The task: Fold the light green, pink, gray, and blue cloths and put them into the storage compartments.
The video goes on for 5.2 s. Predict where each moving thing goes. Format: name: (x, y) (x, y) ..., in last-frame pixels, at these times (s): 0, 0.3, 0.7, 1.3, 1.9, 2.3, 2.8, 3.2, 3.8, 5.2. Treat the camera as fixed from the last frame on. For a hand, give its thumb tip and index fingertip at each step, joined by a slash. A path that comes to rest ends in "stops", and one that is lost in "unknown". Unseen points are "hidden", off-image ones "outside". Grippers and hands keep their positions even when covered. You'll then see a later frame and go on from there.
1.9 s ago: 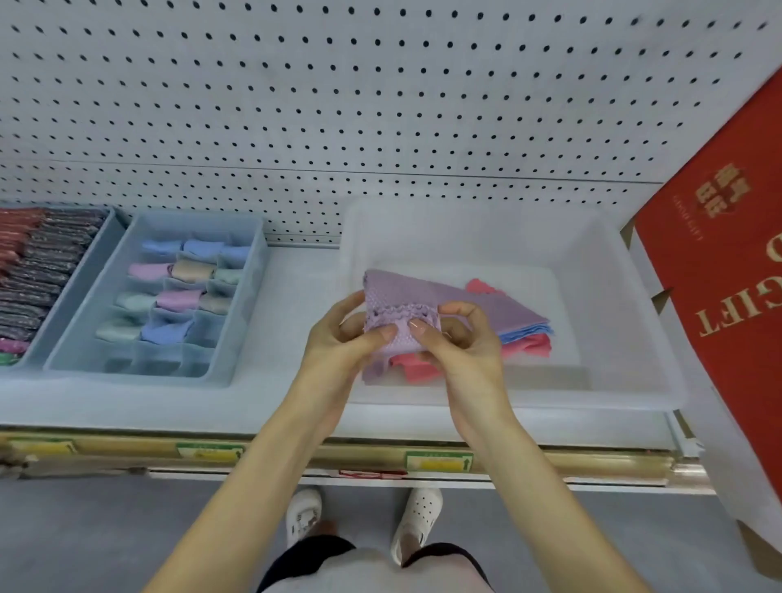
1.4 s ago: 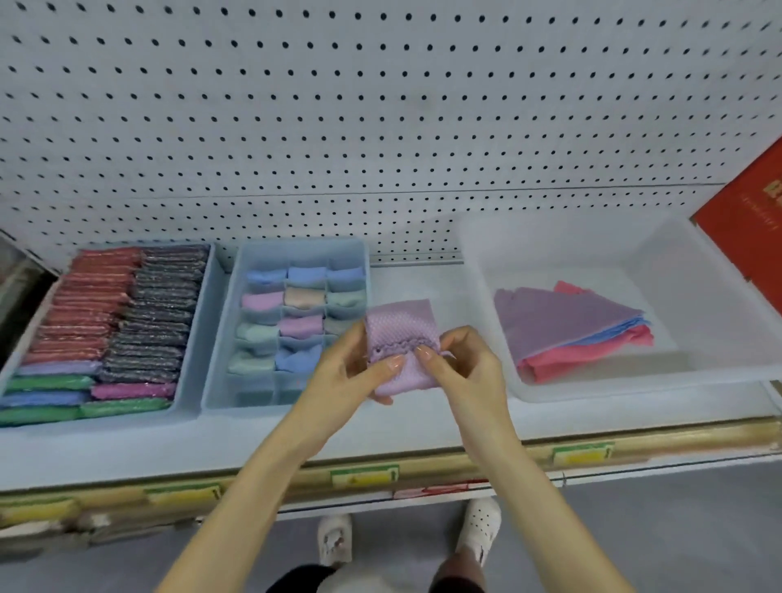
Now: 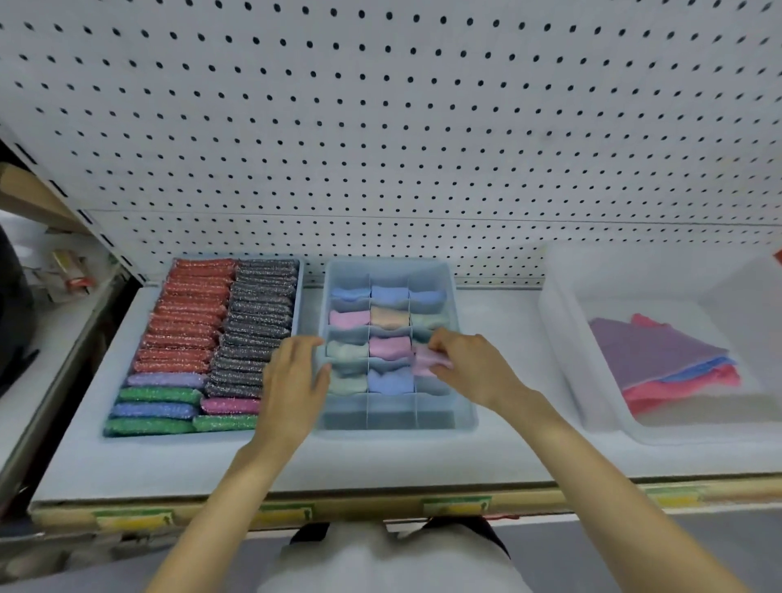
light purple cloth: (429, 359) (427, 373) (424, 376) (434, 383) (447, 383) stops
light purple cloth: (648, 350) (648, 350) (648, 350) (648, 350) (648, 350) (648, 350) (632, 338) (612, 363) (770, 299) outside
left hand: (325, 367)/(320, 344) (319, 369)/(323, 350) (316, 378)/(320, 354) (316, 368)/(322, 349) (450, 344)/(439, 318) (637, 349)/(618, 320) (639, 338)/(601, 314) (637, 333)/(608, 316) (779, 320)/(742, 307) outside
right hand: (437, 358)/(435, 347) (443, 363)/(428, 357) (442, 359)/(432, 355) (437, 370)/(446, 382) (517, 324)/(507, 319) (685, 379)/(675, 359) (636, 370)/(630, 372) (602, 332)/(599, 323) outside outside

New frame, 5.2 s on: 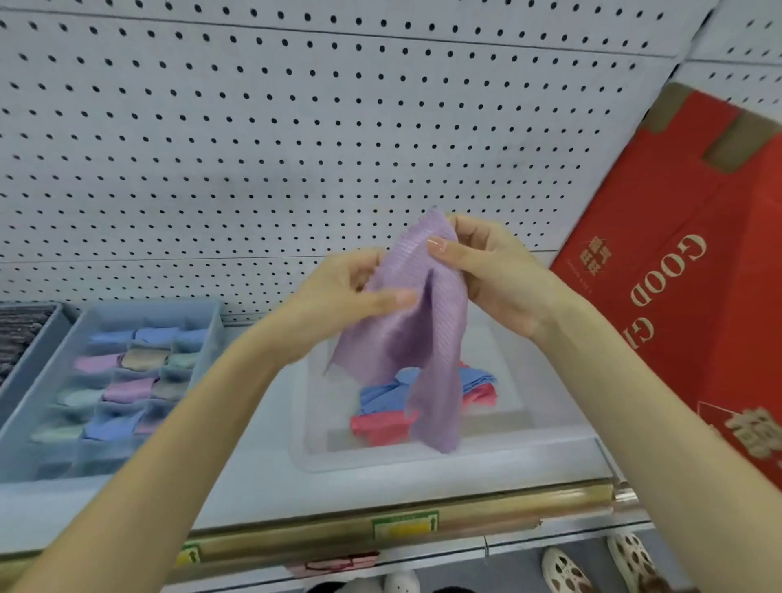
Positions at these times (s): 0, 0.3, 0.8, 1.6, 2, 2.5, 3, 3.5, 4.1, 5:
light purple cloth: (415, 325) (427, 324) (422, 320) (420, 326) (402, 341) (399, 340) (372, 330) (391, 328) (389, 308) (371, 338)
left hand: (418, 303)/(407, 290) (370, 335)/(349, 340) (362, 250)/(353, 293) (411, 230)/(421, 282) (388, 245)/(420, 281) (380, 277)/(403, 282) (380, 260)/(396, 278) (353, 258)/(378, 272) (364, 249)/(387, 236) (361, 239)/(387, 245)
right hand: (416, 252)/(416, 249) (463, 246)/(467, 229) (521, 233)/(537, 266) (417, 263)/(418, 249) (393, 280)/(402, 264) (423, 274)/(423, 248) (413, 308)/(421, 291) (435, 257)/(447, 233) (403, 255)/(417, 276) (362, 279)/(350, 262)

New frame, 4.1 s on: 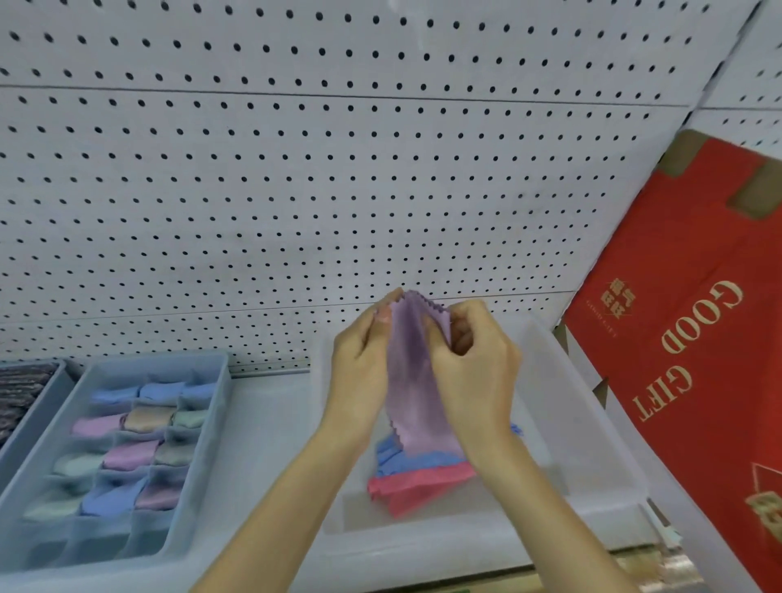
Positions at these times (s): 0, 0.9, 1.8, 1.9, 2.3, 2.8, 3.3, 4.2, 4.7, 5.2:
light purple cloth: (415, 373) (397, 408) (387, 286) (372, 280) (375, 277) (351, 289) (401, 464) (408, 416) (399, 395) (411, 403)
left hand: (387, 310)/(410, 295) (386, 304)/(412, 307) (344, 225)/(370, 218) (317, 208)/(346, 197) (359, 187)/(398, 192) (335, 161)/(375, 162) (392, 404)/(388, 397) (399, 395)/(403, 372) (425, 358)/(423, 352) (409, 364)/(423, 368)
right hand: (428, 315)/(446, 341) (387, 343)/(373, 325) (415, 383)/(407, 333) (432, 396)/(422, 340) (408, 369)/(431, 302) (328, 333)/(327, 339) (371, 413)/(371, 416) (418, 394)/(421, 367) (420, 347)/(421, 354) (425, 372)/(439, 378)

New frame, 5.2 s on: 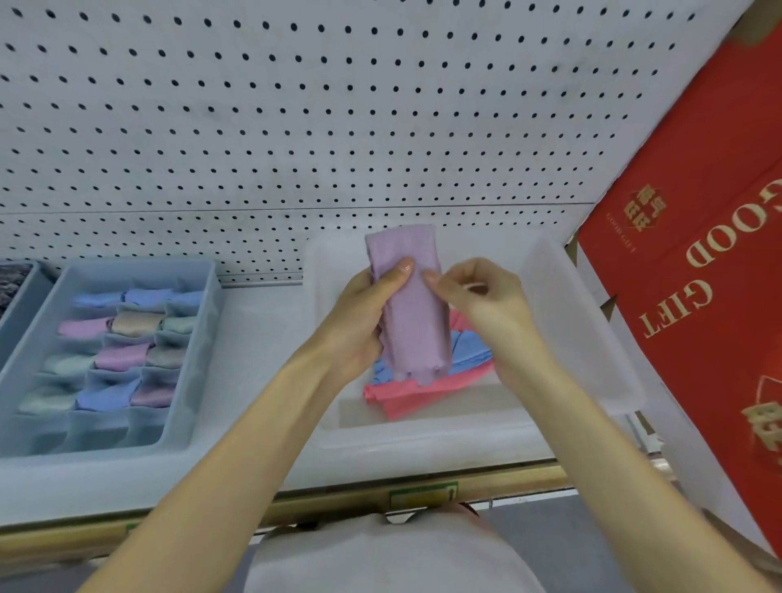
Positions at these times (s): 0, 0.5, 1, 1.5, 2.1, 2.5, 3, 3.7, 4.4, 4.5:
light purple cloth: (411, 306) (396, 349) (394, 367) (382, 367) (394, 326) (387, 328) (396, 322) (402, 375) (168, 394) (113, 419)
left hand: (410, 264)/(426, 269) (394, 307)/(407, 311) (334, 312)/(404, 327) (380, 338)/(406, 331) (400, 356)/(401, 310) (372, 365)/(390, 314) (415, 364)/(407, 327) (409, 391)/(401, 347) (144, 414)/(135, 389) (65, 434)/(55, 415)
right hand: (428, 273)/(443, 281) (393, 343)/(401, 348) (392, 324)/(380, 329) (380, 389)/(391, 408) (403, 349)/(433, 343) (425, 385)/(389, 355) (403, 345)/(418, 363) (413, 383)/(394, 355) (149, 412)/(141, 366) (90, 438)/(89, 417)

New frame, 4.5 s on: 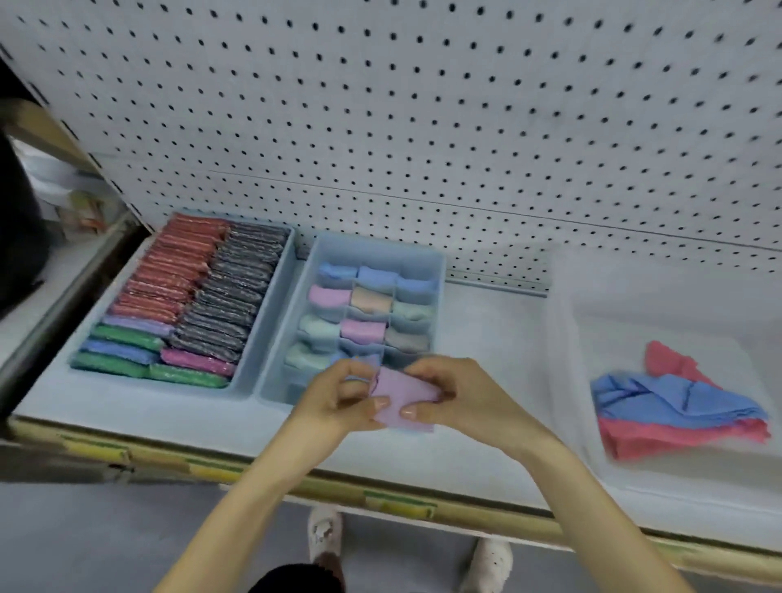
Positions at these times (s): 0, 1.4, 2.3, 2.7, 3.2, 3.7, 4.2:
light purple cloth: (404, 399) (286, 386) stops
blue cloth: (672, 401) (672, 401) (672, 401) (672, 401) (622, 386) outside outside
left hand: (395, 408)/(379, 387) (255, 360)/(279, 351) (376, 340)/(386, 320) (684, 373)/(648, 345) (700, 351)/(663, 320) outside outside
right hand: (403, 416)/(403, 395) (305, 385)/(302, 383) (463, 346)/(447, 336) (718, 415)/(711, 392) (708, 350)/(707, 362) outside outside

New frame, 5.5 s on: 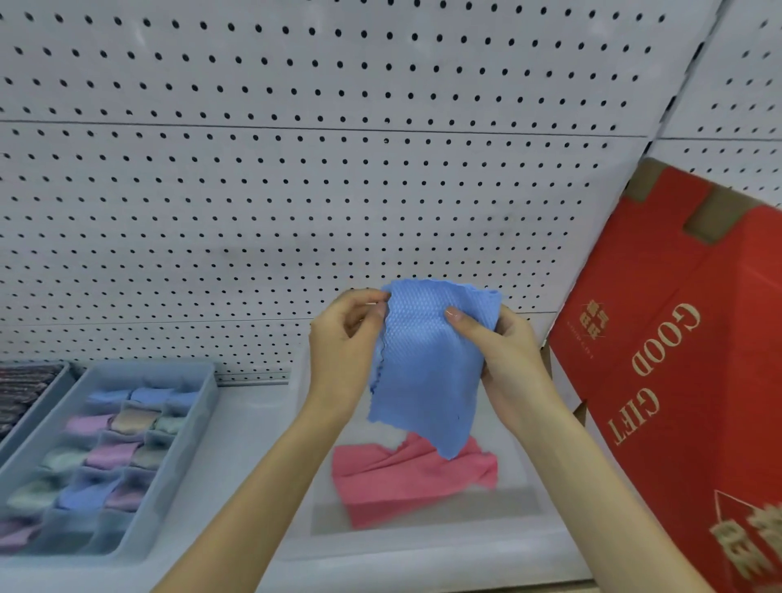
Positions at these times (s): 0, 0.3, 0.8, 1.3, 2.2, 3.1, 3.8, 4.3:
blue cloth: (429, 363) (427, 370) (409, 371) (396, 369) (427, 360) (405, 379) (394, 377) (390, 381)
left hand: (376, 311)/(391, 298) (389, 296)/(399, 306) (389, 310)/(381, 325) (400, 296)/(383, 314) (383, 293)/(368, 269) (402, 324)/(406, 321) (400, 303)/(409, 305) (390, 298)/(411, 299)
right hand: (447, 311)/(447, 301) (443, 316)/(445, 306) (439, 347)/(459, 342) (431, 356)/(438, 346) (472, 299)/(484, 266) (442, 333)/(456, 335) (425, 315)/(409, 302) (406, 312)/(411, 308)

